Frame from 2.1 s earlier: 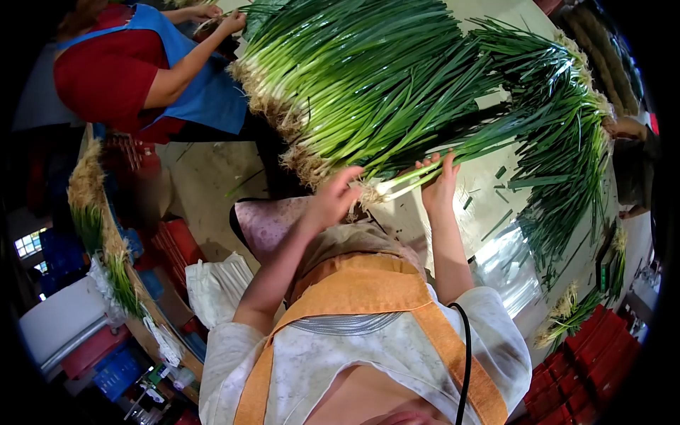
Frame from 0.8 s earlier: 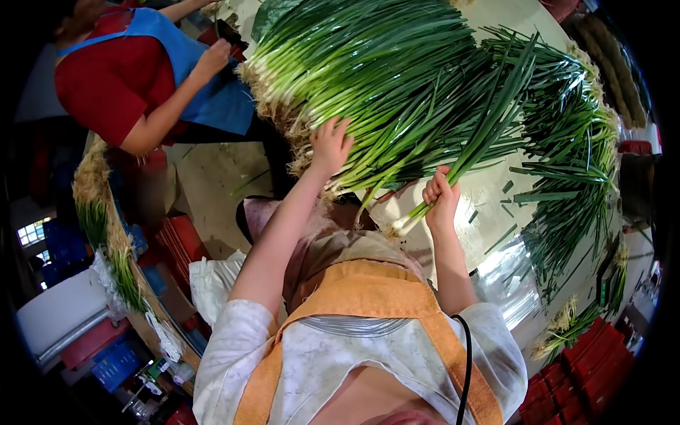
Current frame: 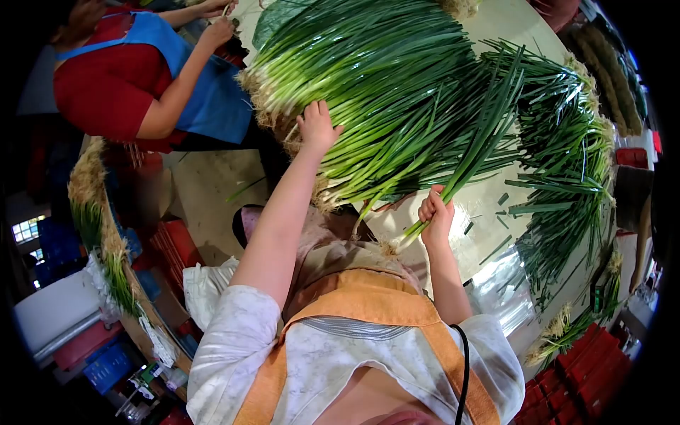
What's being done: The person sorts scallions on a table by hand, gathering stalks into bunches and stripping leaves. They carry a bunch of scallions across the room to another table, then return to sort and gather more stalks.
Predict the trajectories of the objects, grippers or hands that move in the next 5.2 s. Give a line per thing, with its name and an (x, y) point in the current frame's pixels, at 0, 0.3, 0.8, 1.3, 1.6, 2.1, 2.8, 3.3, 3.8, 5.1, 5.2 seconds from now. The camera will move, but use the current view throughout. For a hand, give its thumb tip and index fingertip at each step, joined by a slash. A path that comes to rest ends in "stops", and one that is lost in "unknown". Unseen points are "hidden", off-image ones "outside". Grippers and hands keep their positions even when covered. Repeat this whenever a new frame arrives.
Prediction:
bunch of scallions: (467, 170) (469, 170) (469, 171) (426, 173) (431, 167) (433, 167) (428, 168) (429, 169) (434, 171) (446, 177) (445, 174)
left hand: (339, 126)/(321, 103) (337, 129)/(323, 109) (319, 94)/(321, 87) (391, 197)/(394, 176) (367, 161)/(365, 146) (307, 105)/(309, 86) (359, 192)/(362, 178) (381, 208)/(381, 197) (373, 191)/(370, 196) (349, 172)/(344, 163) (345, 168)/(344, 157)
right hand: (433, 191)/(434, 188) (437, 190)/(439, 187) (438, 188)/(439, 185) (407, 182)/(399, 181) (410, 183)/(403, 181) (412, 187)/(407, 184) (406, 184)/(404, 177) (408, 185)/(406, 187) (414, 186)/(408, 187) (422, 188)/(425, 181) (422, 188)/(424, 181)

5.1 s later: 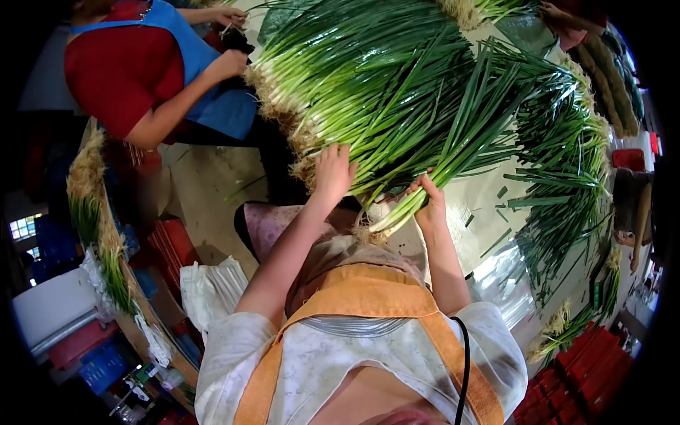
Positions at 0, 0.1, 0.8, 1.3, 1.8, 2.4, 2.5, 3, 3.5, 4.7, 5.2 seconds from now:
bunch of scallions: (448, 165) (447, 162) (430, 160) (430, 164) (435, 164) (479, 163) (482, 163) (480, 167) (448, 162) (464, 180) (470, 187)
thin scallion leaf: hidden hidden hidden hidden (391, 169) (274, 209) (268, 209) hidden hidden hidden hidden
left hand: (354, 162)/(349, 152) (349, 158)/(348, 148) (389, 203)/(383, 196) (388, 186)/(386, 192) (385, 189)/(384, 197) (257, 185)/(263, 206) (246, 188)/(253, 208) (324, 198)/(311, 177) (372, 222)/(380, 206) (326, 92)/(311, 66) (314, 104)/(305, 85)
right hand: (425, 175)/(428, 169) (424, 176)/(426, 170) (405, 174)/(409, 165) (404, 176)/(410, 172) (411, 176)/(414, 168) (456, 178)/(463, 169) (463, 178)/(469, 169) (464, 184)/(467, 170) (429, 172)/(426, 166) (428, 205)/(432, 200) (433, 213)/(438, 208)

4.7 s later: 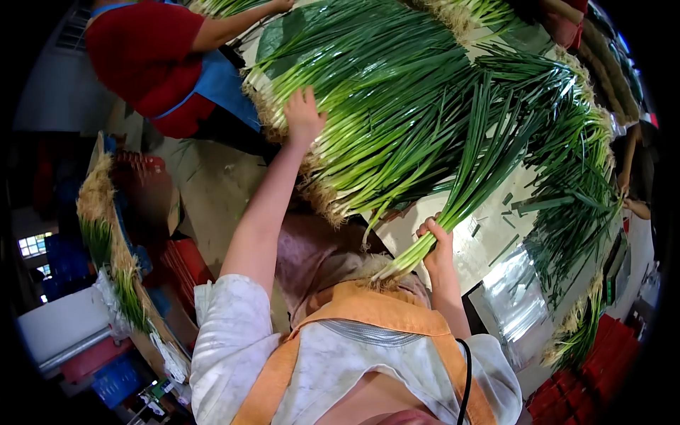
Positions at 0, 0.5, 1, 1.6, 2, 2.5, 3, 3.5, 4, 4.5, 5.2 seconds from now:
bunch of scallions: (465, 193) (472, 200) (476, 199) (494, 205) (493, 204) (487, 203) (442, 190) (420, 187) (427, 188) (445, 191) (424, 185)
left hand: (326, 113)/(308, 89) (315, 126)/(305, 107) (360, 178)/(348, 151) (355, 178)/(350, 169) (355, 151)/(349, 143) (353, 165)/(359, 165) (362, 196)/(373, 206) (393, 229)/(386, 225) (390, 212)/(388, 215) (366, 175)/(373, 180) (385, 220)/(376, 207)
right hand: (431, 221)/(436, 216) (436, 229)/(441, 223) (439, 226)/(445, 220) (454, 225)/(462, 218) (449, 229)/(455, 221) (445, 226)/(449, 218) (412, 214)/(416, 207) (399, 211)/(407, 205) (403, 215)/(409, 207) (413, 217)/(419, 209) (404, 210)/(404, 199)

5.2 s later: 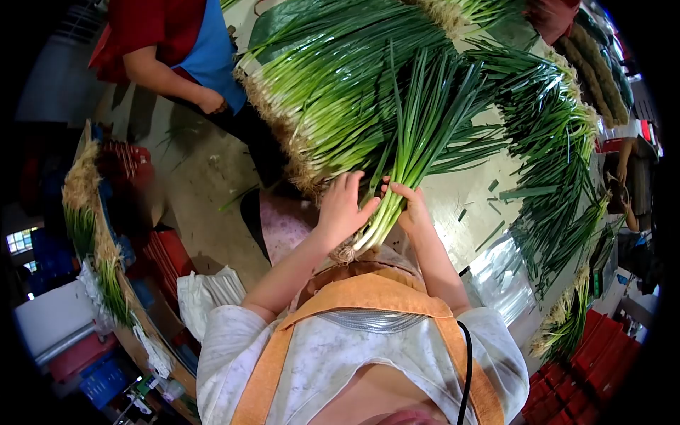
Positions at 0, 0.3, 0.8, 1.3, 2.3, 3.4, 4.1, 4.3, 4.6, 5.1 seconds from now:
bunch of scallions: (412, 161) (410, 163) (440, 163) (417, 165) (419, 171) (416, 167) (409, 165) (405, 167) (407, 164) (423, 145)
thin scallion leaf: hidden (364, 170) (259, 157) (286, 177) stops
long scallion leaf: hidden hidden hidden hidden hidden hidden hidden hidden (347, 196) (197, 208)
left hand: (374, 193)/(365, 181) (351, 188)/(361, 202) (235, 194)/(242, 199) (374, 202)/(367, 181) (382, 191)/(375, 169) (391, 166)/(391, 164) (379, 201)/(376, 198) (378, 204)/(376, 198) (337, 235)/(340, 231) (210, 253)/(214, 248)
right hand: (393, 186)/(393, 176) (391, 186)/(391, 177) (422, 185)/(423, 173) (407, 183)/(400, 177) (400, 193)/(400, 180) (392, 196)/(392, 184) (390, 188)/(387, 184) (385, 189)/(382, 184) (386, 180)/(384, 174) (413, 151)/(409, 144)

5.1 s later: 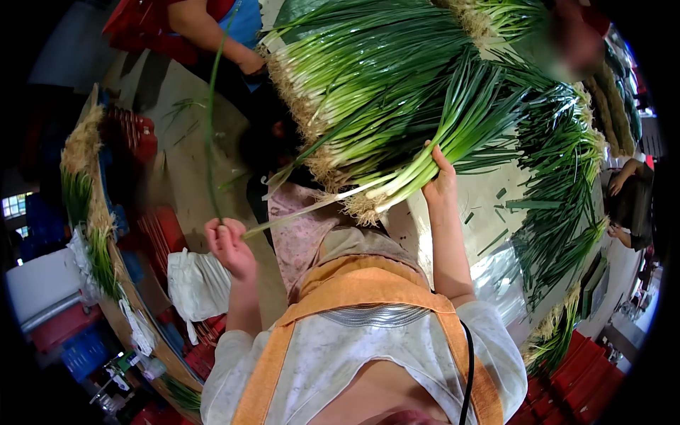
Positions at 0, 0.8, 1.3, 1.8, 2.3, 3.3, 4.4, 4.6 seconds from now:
bunch of scallions: (446, 143) (444, 160) (429, 168) (401, 180) (382, 185) (172, 331) outside (183, 418)
left hand: (220, 226)/(225, 221) (394, 239)/(400, 208) (375, 230)/(371, 211) (322, 268)/(315, 240) (338, 253)/(335, 224) (254, 326)/(226, 318) (187, 411)/(188, 424) (204, 404)/(202, 411)
right hand: (436, 147)/(432, 141) (425, 169)/(420, 165) (394, 189)/(388, 178) (370, 213)/(351, 196) (338, 231)/(331, 201) (315, 182)/(309, 183) (227, 328)/(230, 324) (210, 341)/(215, 335)

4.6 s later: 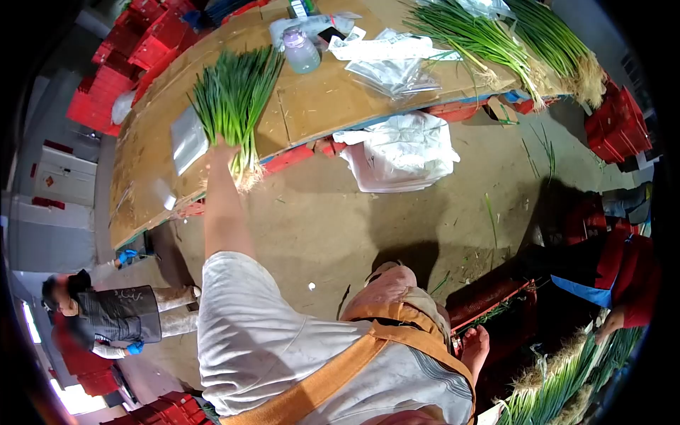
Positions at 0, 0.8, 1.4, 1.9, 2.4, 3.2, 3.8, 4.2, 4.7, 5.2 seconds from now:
bunch of scallions: (221, 117) (222, 107) (223, 99) (228, 98) (236, 104) stops
left hand: (237, 145)/(216, 132) (236, 132)/(240, 118) (231, 119)/(233, 111) (240, 113)/(237, 113) (233, 115)/(232, 114) (238, 108)/(233, 110) (315, 138)/(335, 133) (444, 212)/(452, 194) (507, 337)/(527, 320) (518, 344)/(525, 337)
right hand: (485, 332)/(479, 327) (472, 332)/(467, 327) (460, 326)/(458, 322) (456, 323)/(453, 320) (451, 321)/(449, 317) (451, 316)/(449, 313) (463, 333)/(460, 327) (465, 378)/(465, 373) outside/(461, 424) outside

